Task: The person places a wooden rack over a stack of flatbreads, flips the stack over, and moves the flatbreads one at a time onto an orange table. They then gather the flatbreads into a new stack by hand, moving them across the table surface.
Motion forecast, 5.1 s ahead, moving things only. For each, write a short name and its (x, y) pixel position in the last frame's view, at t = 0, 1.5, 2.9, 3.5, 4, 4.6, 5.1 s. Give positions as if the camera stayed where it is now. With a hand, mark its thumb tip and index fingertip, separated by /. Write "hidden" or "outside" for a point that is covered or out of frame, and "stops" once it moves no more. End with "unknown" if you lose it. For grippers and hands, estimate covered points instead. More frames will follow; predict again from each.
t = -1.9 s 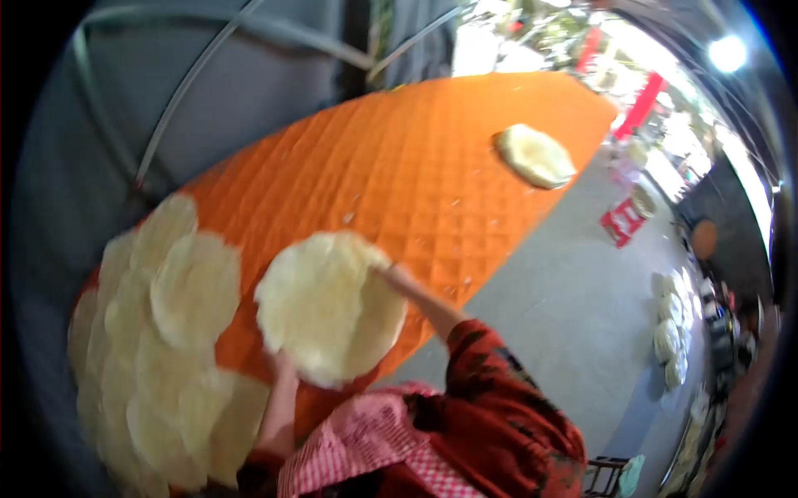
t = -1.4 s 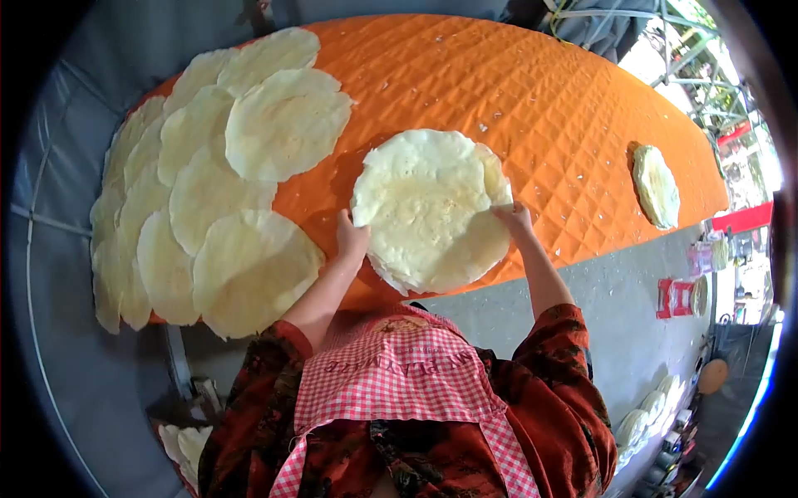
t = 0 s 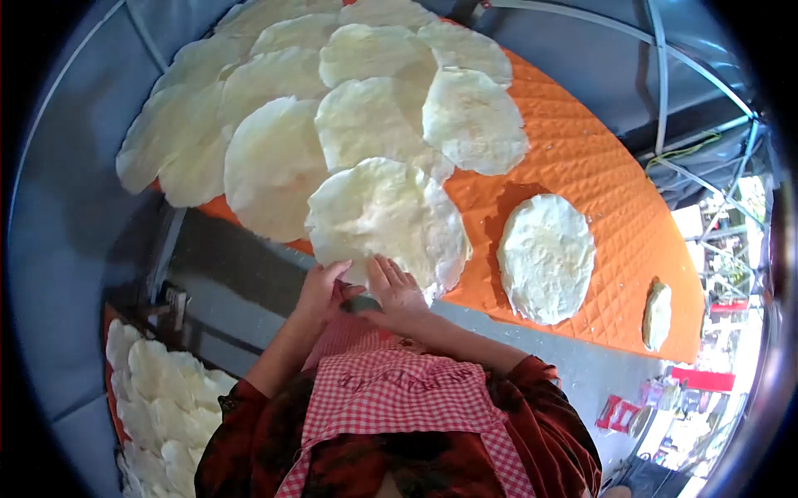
stack of yellowish flatbreads: (387, 227) (479, 107) (481, 101) (542, 24) (463, 46) (465, 44) (429, 57)
left hand: (346, 260)/(349, 250) (433, 117)/(436, 120) (445, 125)/(447, 118) (433, 72)/(429, 71) (426, 50)/(430, 53) (438, 40)/(445, 46) (326, 152)/(312, 141)
right hand: (371, 309)/(378, 260) (444, 140)/(458, 118) (443, 85)/(463, 88) (537, 7)/(534, 5) (456, 66)/(455, 64) (458, 69)/(462, 59) (450, 91)/(439, 84)

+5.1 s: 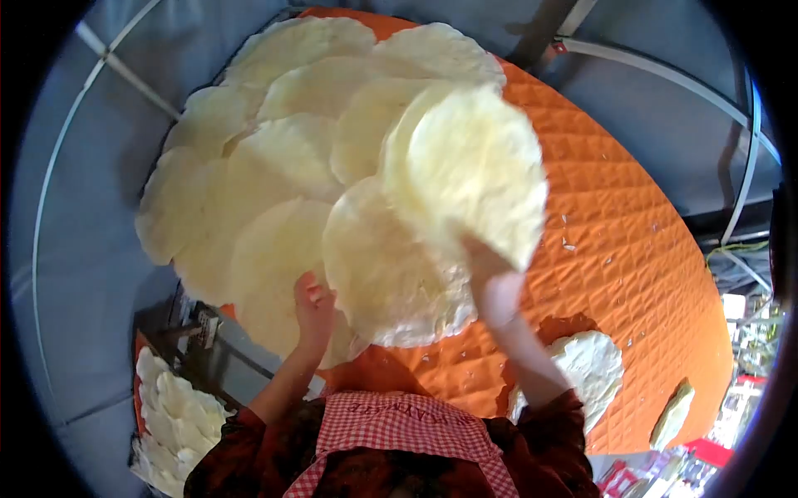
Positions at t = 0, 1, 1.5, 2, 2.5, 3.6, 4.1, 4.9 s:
stack of yellowish flatbreads: (469, 178) (383, 274) (399, 261) (281, 289) (263, 290) (388, 105) (394, 131) (449, 47)
left hand: (331, 292)/(316, 275) (343, 307)/(349, 305) (249, 321)/(239, 308) (250, 325)/(256, 323) (241, 327)/(249, 325) (324, 179)/(332, 175) (336, 164)/(346, 164) (339, 128)/(352, 127)
right hand: (485, 254)/(473, 240) (350, 326)/(358, 306) (379, 300)/(393, 288) (266, 331)/(267, 323) (245, 336)/(246, 322) (387, 159)/(381, 152) (371, 186)/(368, 170) (482, 31)/(491, 27)

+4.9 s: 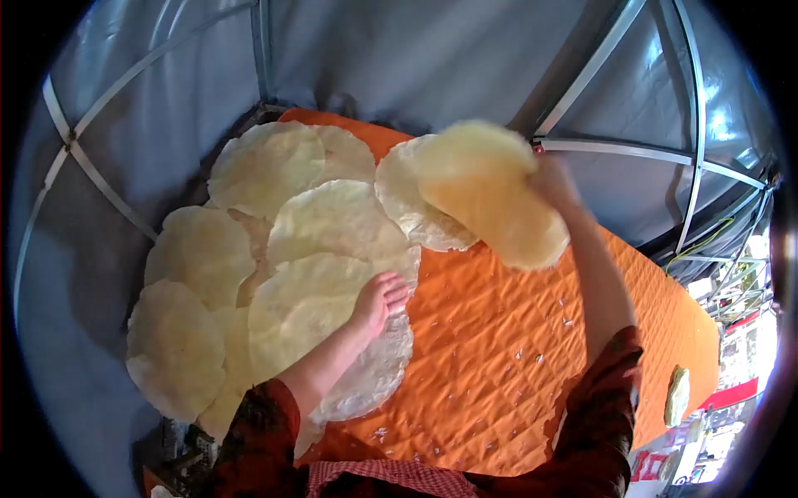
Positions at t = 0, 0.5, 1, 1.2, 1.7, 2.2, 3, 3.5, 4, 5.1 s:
stack of yellowish flatbreads: (490, 193) (439, 187) (441, 191) (438, 176) (316, 338) (308, 360) (352, 419) (377, 445) (393, 439) (386, 453)
left hand: (391, 280)/(395, 273) (388, 219)/(397, 220) (389, 237)/(396, 236) (312, 349)/(299, 329) (268, 391)/(258, 380) (252, 388)/(260, 384) (269, 419)/(310, 417) (318, 439)/(328, 428) (317, 438)/(328, 430) (337, 462)/(322, 435)
right hand: (522, 180)/(526, 172) (430, 230)/(429, 224) (428, 228)/(427, 218) (444, 198)/(446, 197) (329, 391)/(320, 385) (306, 422)/(313, 387) (386, 476)/(372, 467) (350, 492)/(362, 474) (335, 476)/(334, 469) (324, 446)/(358, 429)

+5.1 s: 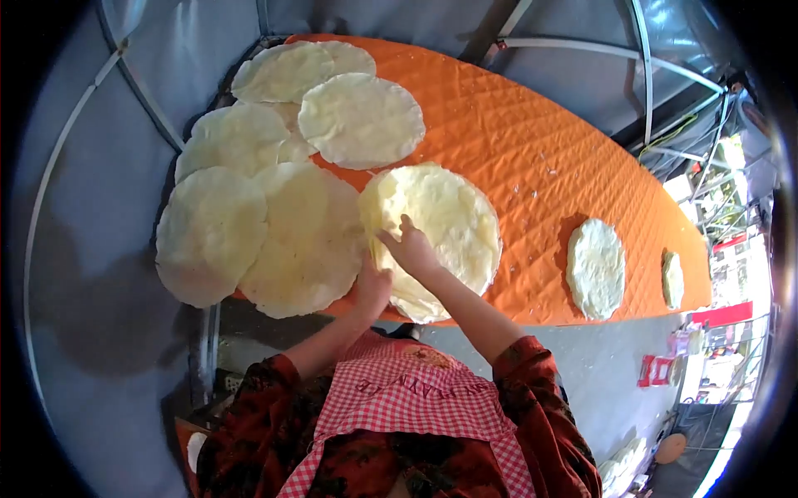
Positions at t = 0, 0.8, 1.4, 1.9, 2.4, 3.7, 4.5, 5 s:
stack of yellowish flatbreads: (431, 240) (454, 178) (450, 222) (450, 223) (450, 224) (600, 272) (602, 273) (610, 272)
left hand: (387, 270)/(371, 242) (359, 219)/(395, 215) (407, 246)/(400, 234) (413, 247)/(401, 230) (415, 249)/(402, 230) (586, 247)/(582, 235) (600, 248)/(581, 240) (612, 306)/(618, 286)
right hand: (379, 235)/(403, 224) (544, 175)/(536, 166) (516, 242)/(502, 239) (508, 220)/(502, 229) (506, 229)/(502, 231) (614, 309)/(615, 303) (628, 297)/(624, 297) (624, 279)/(633, 268)

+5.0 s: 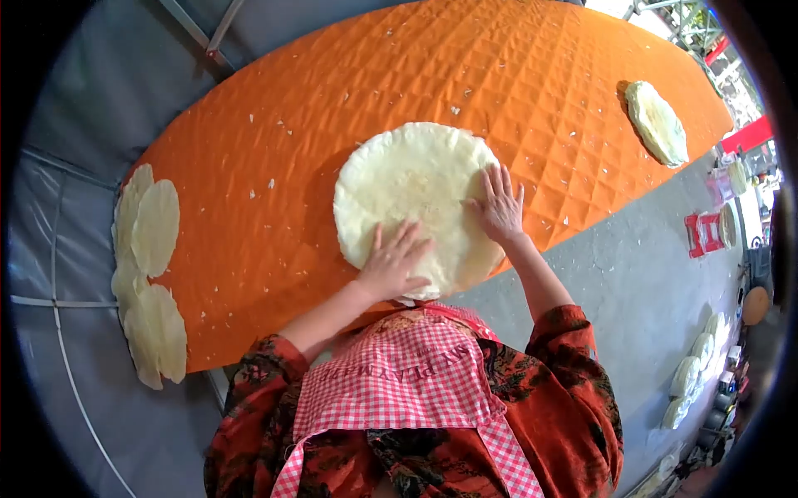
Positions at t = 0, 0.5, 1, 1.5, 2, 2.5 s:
stack of yellowish flatbreads: (420, 209) (395, 209) stops
thin round flatbread: (141, 345) (141, 345) (141, 345) (141, 345) (141, 350) (127, 333)
left hand: (428, 277)/(429, 234) (424, 287)/(425, 247) (363, 312)/(362, 295) (217, 411)/(219, 411) (190, 411)/(194, 409) (170, 384)/(173, 381)
right hand: (470, 201)/(487, 170) (435, 182)/(448, 147) (377, 172)/(385, 139) (193, 353)/(188, 340) (150, 364)/(146, 362) (135, 349)/(131, 354)

